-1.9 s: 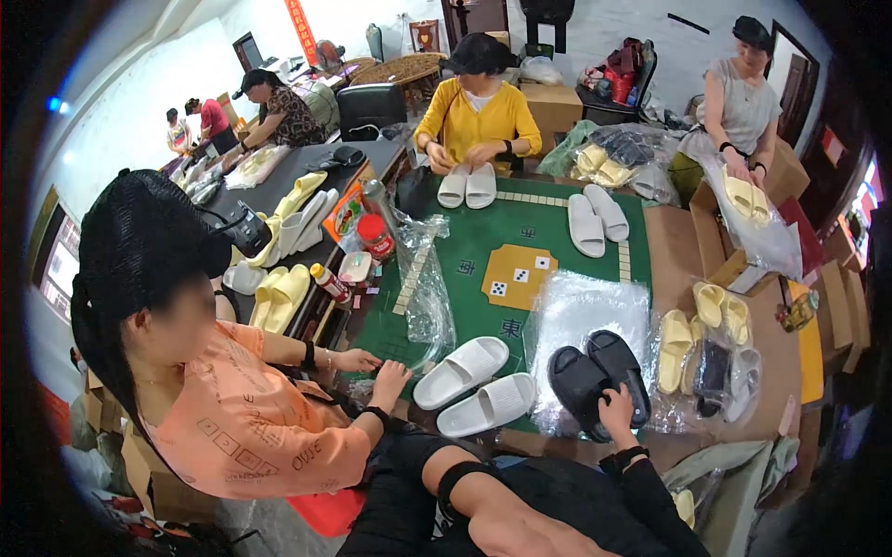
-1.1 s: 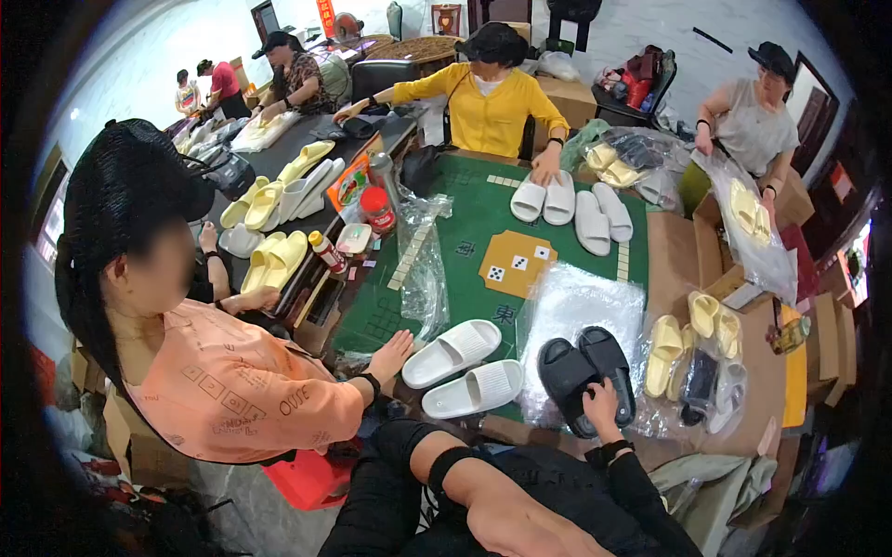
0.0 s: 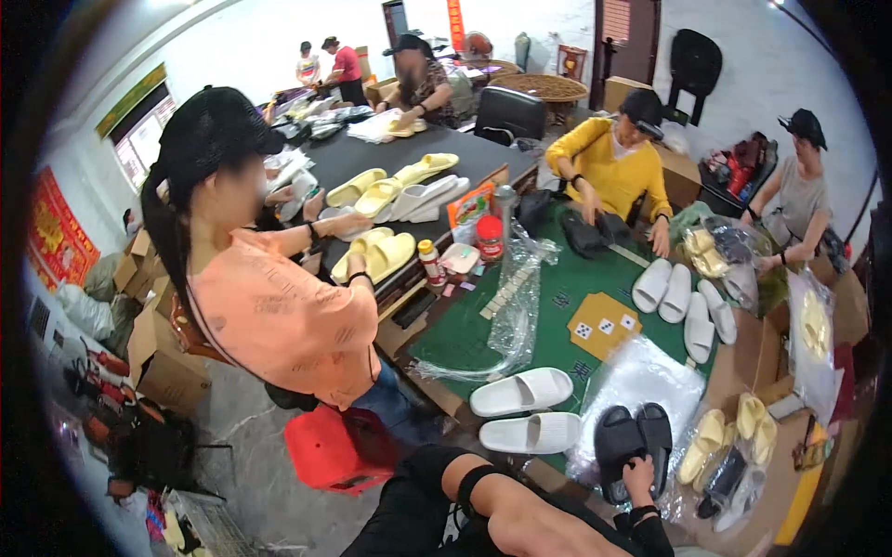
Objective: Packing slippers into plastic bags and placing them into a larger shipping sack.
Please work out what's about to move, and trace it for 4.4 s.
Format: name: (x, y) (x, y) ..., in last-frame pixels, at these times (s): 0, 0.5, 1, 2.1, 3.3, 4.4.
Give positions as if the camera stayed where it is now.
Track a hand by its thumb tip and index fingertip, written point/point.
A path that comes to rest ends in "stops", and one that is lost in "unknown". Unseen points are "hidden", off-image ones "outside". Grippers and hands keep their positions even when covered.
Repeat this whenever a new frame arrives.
pair of black slippers: (631, 448) (631, 448) (639, 443) (659, 515) (677, 487) (640, 469)
clear plastic bag: (638, 393) (638, 393) (638, 393) (646, 414) (664, 412) (654, 465)
left hand: outside (589, 552)/outside (585, 477)/(599, 464) (592, 461)/(603, 455) (638, 459)/(655, 448) (666, 447)/(673, 438)
right hand: (626, 467)/(632, 461) (627, 463)/(634, 457) (632, 451)/(638, 449) (657, 540)/(655, 521) (642, 491)/(650, 481) (629, 444)/(633, 440)

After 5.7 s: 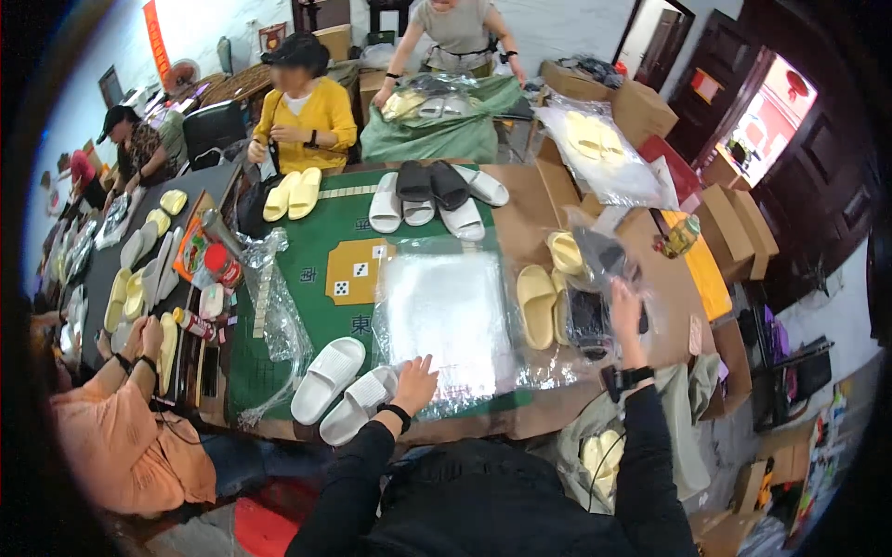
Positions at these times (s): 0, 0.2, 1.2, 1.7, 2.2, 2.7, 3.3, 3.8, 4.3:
pair of black slippers: (608, 272) (605, 290) (597, 291) stops
clear plastic bag: (608, 278) (603, 297) stops
pair of white slippers: (343, 391) (343, 391) (343, 391) (334, 394) (357, 388) (430, 366) (430, 335) (438, 335) (438, 335)
left hand: (434, 385)/(435, 373) (431, 382)/(431, 372) (374, 400)/(339, 390) (364, 387)/(327, 373) (359, 374)/(361, 371) (421, 355)/(427, 349) (465, 351)/(462, 340) (441, 398)/(447, 392) (473, 404)/(476, 402)
right hand: (615, 287)/(611, 285) (592, 315)/(593, 314) (432, 392)/(425, 381) (437, 394)/(424, 380) (441, 397)/(430, 385) (433, 390)/(427, 379) (437, 394)/(432, 384) (433, 398)/(431, 394) (514, 417)/(513, 415)

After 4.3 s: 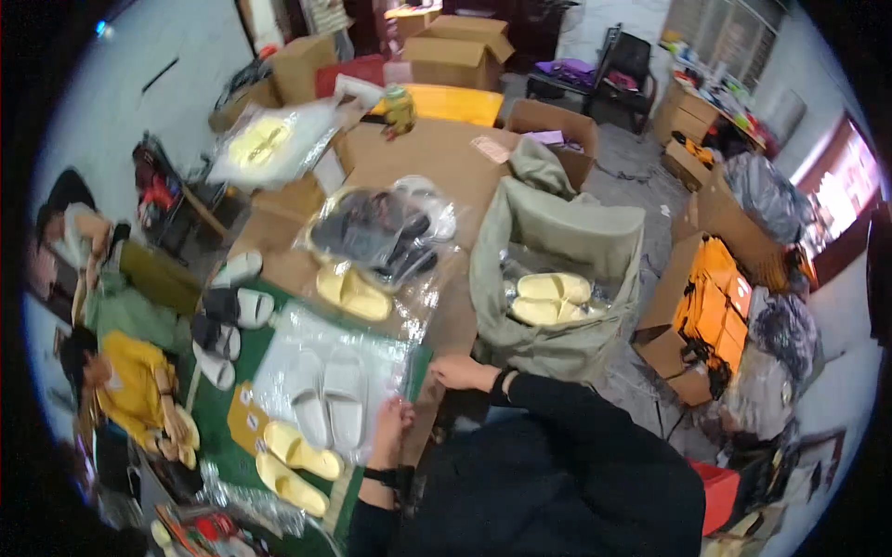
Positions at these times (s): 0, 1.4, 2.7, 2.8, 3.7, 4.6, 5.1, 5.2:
green woven sack: (557, 285) (564, 273) (587, 260) (587, 263) (580, 266) (534, 288) (530, 284) (527, 286)
left hand: (405, 405)/(407, 399) (518, 381)/(514, 360) (574, 375)/(566, 370) (575, 379)/(568, 375) (537, 370)/(525, 364) (544, 376)/(538, 369) (547, 366)/(545, 361) (546, 363)/(543, 357)
right hand: (439, 375)/(438, 373) (620, 334)/(619, 337) (612, 234)/(610, 234) (611, 227)/(610, 229) (570, 221)/(568, 222) (505, 190)/(504, 201) (499, 186)/(502, 194) (498, 185)/(497, 194)

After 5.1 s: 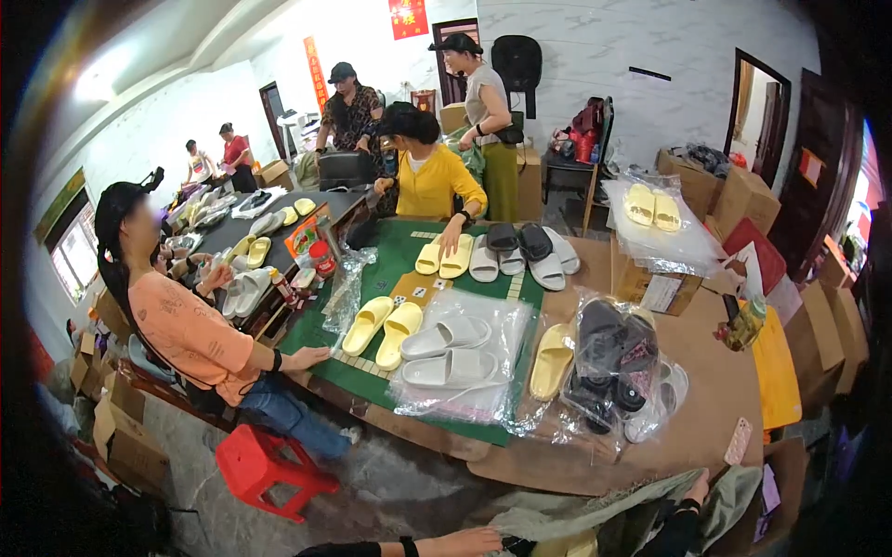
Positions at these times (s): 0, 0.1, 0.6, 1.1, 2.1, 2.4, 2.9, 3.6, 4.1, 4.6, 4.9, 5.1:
green woven sack: (592, 529) (590, 527) (607, 527) (607, 525) (563, 541) outside outside outside outside outside outside outside
left hand: (493, 554)/(500, 552) (498, 553)/(505, 550) outside/(521, 552) outside/(524, 554) (432, 507)/(440, 502) (458, 543)/(473, 537) outside (418, 535)/(428, 537) (468, 491)/(483, 493) (463, 458)/(479, 484) (457, 470)/(469, 496) (477, 484)/(485, 506)
right hand: (708, 467)/(701, 474) (709, 466)/(700, 470) (716, 471)/(704, 472) (706, 470)/(709, 469) (690, 520)/(692, 521) (646, 533)/(672, 513) outside outside outside outside outside outside

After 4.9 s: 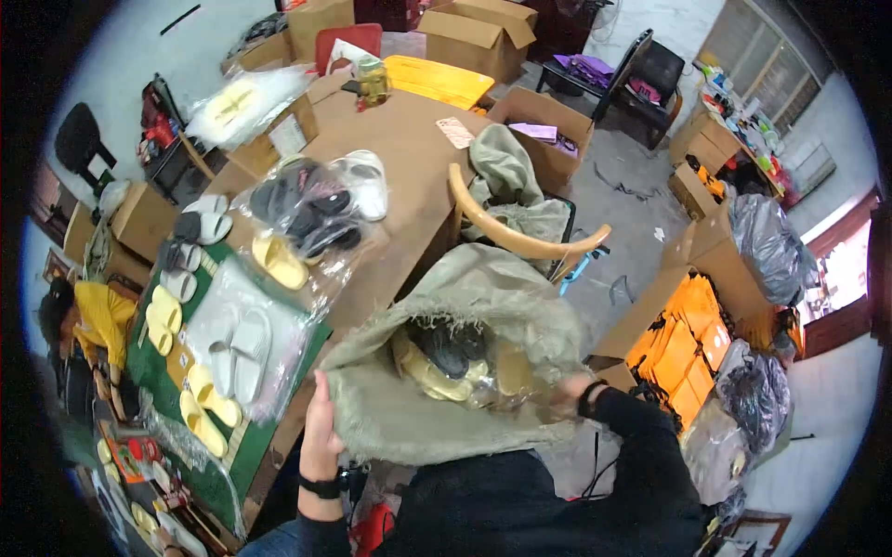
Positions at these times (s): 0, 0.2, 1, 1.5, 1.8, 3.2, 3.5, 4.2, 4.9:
bagged pair of black slippers: (329, 237) (329, 237) (329, 237) (329, 237) (329, 237) (329, 237) (329, 237) (329, 237) (334, 217)
green woven sack: (457, 359) (462, 345) (489, 313) (501, 314) (482, 328) (465, 349) (457, 332) (437, 331) (396, 327)
left hand: (323, 371)/(357, 370) (334, 355)/(367, 356) (353, 329)/(378, 341) (396, 325)/(402, 339) (384, 308)/(394, 316) (349, 320)/(379, 323) (356, 332)/(379, 338) (376, 316)/(393, 317) (347, 314)/(373, 306)
right hand: (547, 395)/(551, 393) (495, 352)/(492, 349) (600, 264)/(609, 261) (624, 275)/(625, 278) (583, 350)/(588, 356) (527, 432)/(533, 422) (451, 357)/(444, 353) (357, 238)/(338, 188) (327, 178)/(324, 170)

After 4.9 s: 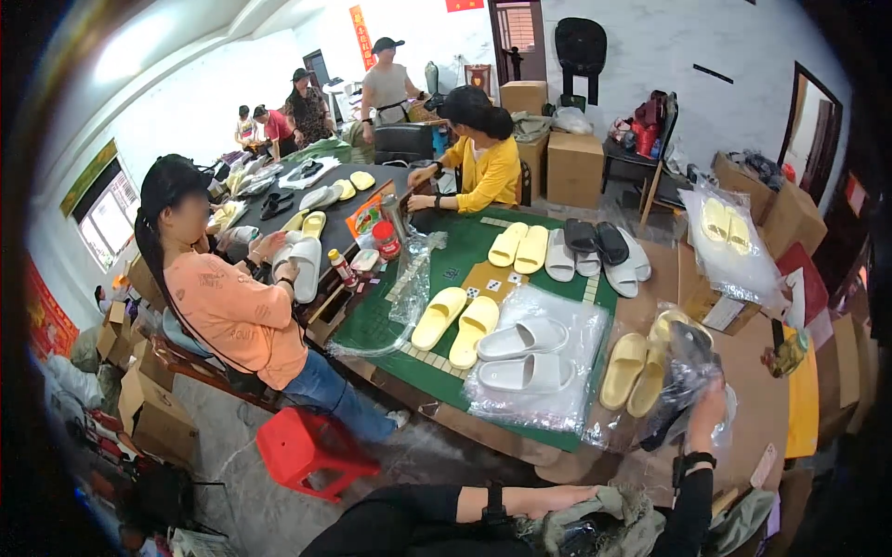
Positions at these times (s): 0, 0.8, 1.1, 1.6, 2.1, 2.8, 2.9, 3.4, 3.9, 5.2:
pair of black slippers: (687, 369) (656, 483) (632, 533) (595, 545) (563, 537) (570, 537) stops
clear plastic bag: (686, 376) (655, 482) (632, 528) (603, 538) (565, 540) stops
bagged pair of black slippers: (670, 412) hidden hidden hidden (541, 551) hidden hidden hidden hidden hidden
green woven sack: (592, 526) (610, 534) (610, 529) (586, 530) (593, 551) outside outside outside (623, 543) (629, 550)
left hand: (601, 487)/(606, 497) (608, 489)/(603, 496) (615, 485)/(610, 488) (601, 510)/(606, 506) (585, 476)/(585, 478) (582, 505)/(578, 513) (577, 498)/(573, 506) (556, 498)/(553, 506) (600, 467)/(600, 475) (652, 464)/(656, 466)
right hand: (704, 392)/(709, 383) outside/(655, 556) (623, 555)/(638, 545) (629, 540)/(643, 523) outside (538, 505)/(543, 507) (540, 499)/(545, 502) (581, 513)/(585, 507) outside outside

